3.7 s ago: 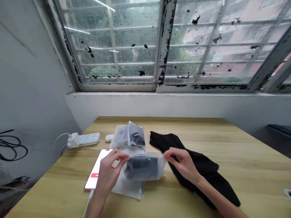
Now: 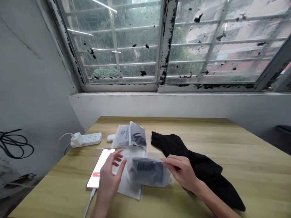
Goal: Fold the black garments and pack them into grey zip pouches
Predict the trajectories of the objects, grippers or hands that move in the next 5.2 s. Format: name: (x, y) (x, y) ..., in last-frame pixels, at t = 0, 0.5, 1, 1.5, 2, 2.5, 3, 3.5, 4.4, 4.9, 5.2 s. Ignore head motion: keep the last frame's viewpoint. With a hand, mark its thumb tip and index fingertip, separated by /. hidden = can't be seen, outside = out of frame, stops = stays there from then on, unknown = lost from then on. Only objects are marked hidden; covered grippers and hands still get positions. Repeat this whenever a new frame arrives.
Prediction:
grey zip pouch: (148, 172) (159, 146) (156, 145) (148, 136) stops
black garment: (189, 155) (189, 155) (189, 155) (189, 155) (183, 162) (187, 154) (168, 167) (159, 175) (147, 178) (147, 183) (152, 182)
left hand: (124, 159)/(123, 152) (133, 173)/(136, 163) (134, 173)/(135, 162) (134, 173)/(135, 162) (134, 173)/(135, 162) (134, 173)/(135, 163) (135, 172)/(136, 163) (148, 179)/(146, 184) (128, 166)/(128, 172) (131, 166)/(128, 174) (140, 173)/(140, 171)
right hand: (164, 160)/(158, 163) (171, 146)/(167, 146) (165, 145)/(161, 144) (152, 136)/(149, 137) (173, 155)/(172, 147) (187, 136)/(187, 139) (170, 161)/(173, 171) (171, 160)/(167, 161) (172, 172)/(167, 170) (165, 153)/(164, 146) (172, 171)/(172, 166)

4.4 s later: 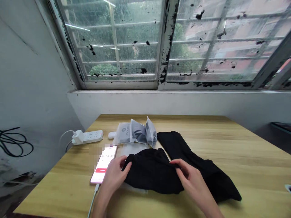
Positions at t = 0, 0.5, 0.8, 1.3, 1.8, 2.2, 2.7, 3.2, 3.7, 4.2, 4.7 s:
black garment: (152, 171) (155, 174) (156, 175) (160, 174) (154, 163) (157, 162) (155, 162) (161, 183) (160, 182) (157, 174) (158, 172)
left hand: (131, 162)/(130, 167) (134, 161)/(131, 169) (142, 168)/(142, 166) (140, 169)/(140, 171) (125, 158)/(120, 170) (139, 167)/(141, 167) (127, 160)/(126, 170) (138, 174)/(139, 170) (134, 170)/(138, 169) (131, 159)/(133, 163) (142, 166)/(143, 169)
right hand: (174, 166)/(169, 165) (167, 149)/(166, 142) (173, 165)/(173, 161) (175, 154)/(175, 158) (175, 142)/(174, 142) (181, 163)/(178, 159) (185, 152)/(180, 155) (181, 167)/(184, 167) (183, 169)/(178, 167) (186, 153)/(179, 144) (184, 155)/(179, 153)

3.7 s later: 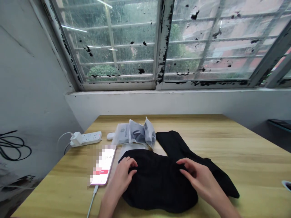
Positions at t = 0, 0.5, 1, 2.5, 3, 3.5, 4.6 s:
black garment: (158, 182) (155, 174) (156, 173) (152, 158) (154, 172) (156, 178) (149, 168)
left hand: (133, 171)/(137, 169) (129, 159)/(132, 163) (141, 166)/(142, 170) (127, 144)/(128, 146) (123, 138)/(124, 141) (124, 161)/(124, 168) (120, 161)/(122, 163)
right hand: (181, 168)/(177, 166) (183, 151)/(177, 143) (182, 154)/(177, 152) (191, 132)/(189, 135) (184, 129)/(184, 132) (187, 150)/(192, 163) (164, 169)/(159, 161)

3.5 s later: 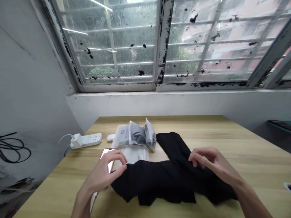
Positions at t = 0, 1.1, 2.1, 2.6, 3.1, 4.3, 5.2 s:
black garment: (157, 180) (150, 171) (147, 170) (148, 169) (144, 174) (151, 172) (158, 175)
left hand: (125, 163)/(125, 171) (121, 164)/(122, 166) (127, 164)/(126, 157) (129, 162)/(126, 163) (122, 154)/(118, 154) (139, 172)/(140, 159) (136, 169)/(140, 162)
right hand: (188, 152)/(193, 166) (165, 172)/(160, 163) (162, 173)/(156, 171) (165, 179)/(158, 177) (152, 177)/(150, 178) (153, 187)/(150, 167) (173, 165)/(176, 168)

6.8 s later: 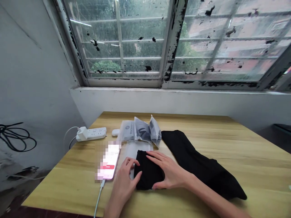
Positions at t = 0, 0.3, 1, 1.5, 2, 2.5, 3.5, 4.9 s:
black garment: (148, 171) (148, 170) (151, 166) (157, 168) (160, 164) (168, 155) (164, 152) (157, 163)
grey zip pouch: (131, 153) (131, 153) (131, 153) (131, 153) (131, 153) (139, 164) stops
left hand: (138, 172)/(140, 168) (138, 171)/(139, 166) (146, 175)/(148, 156) (146, 177)/(154, 166) (151, 166)/(154, 158) (146, 159)/(145, 165) (147, 164)/(148, 165) (155, 159)/(150, 165)
right hand: (152, 192)/(144, 156) (156, 188)/(147, 155) (160, 169)/(153, 164) (169, 174)/(161, 168) (168, 173)/(161, 158) (175, 158)/(172, 154) (169, 150)/(164, 147) (159, 163)/(156, 161)

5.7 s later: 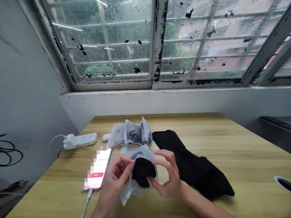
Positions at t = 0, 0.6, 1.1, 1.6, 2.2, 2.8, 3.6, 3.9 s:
black garment: (144, 171) (144, 165) (144, 163) (144, 157) (147, 157) (144, 158) (145, 159) (143, 162)
grey zip pouch: (135, 173) (143, 169) (144, 170) (143, 165) (144, 163) (142, 166) (142, 167) (138, 169)
left hand: (135, 163)/(133, 169) (143, 166)/(141, 155) (131, 157)/(139, 151) (130, 155)/(140, 147) (132, 159)/(133, 163) (127, 158)/(128, 164) (124, 158)/(123, 161) (123, 162)/(123, 163)
right hand: (151, 173)/(151, 162) (154, 156)/(155, 158) (152, 166)/(150, 151) (157, 151)/(155, 153) (159, 149)/(157, 150) (154, 161)/(157, 165) (154, 162)/(155, 163) (144, 170)/(140, 164)

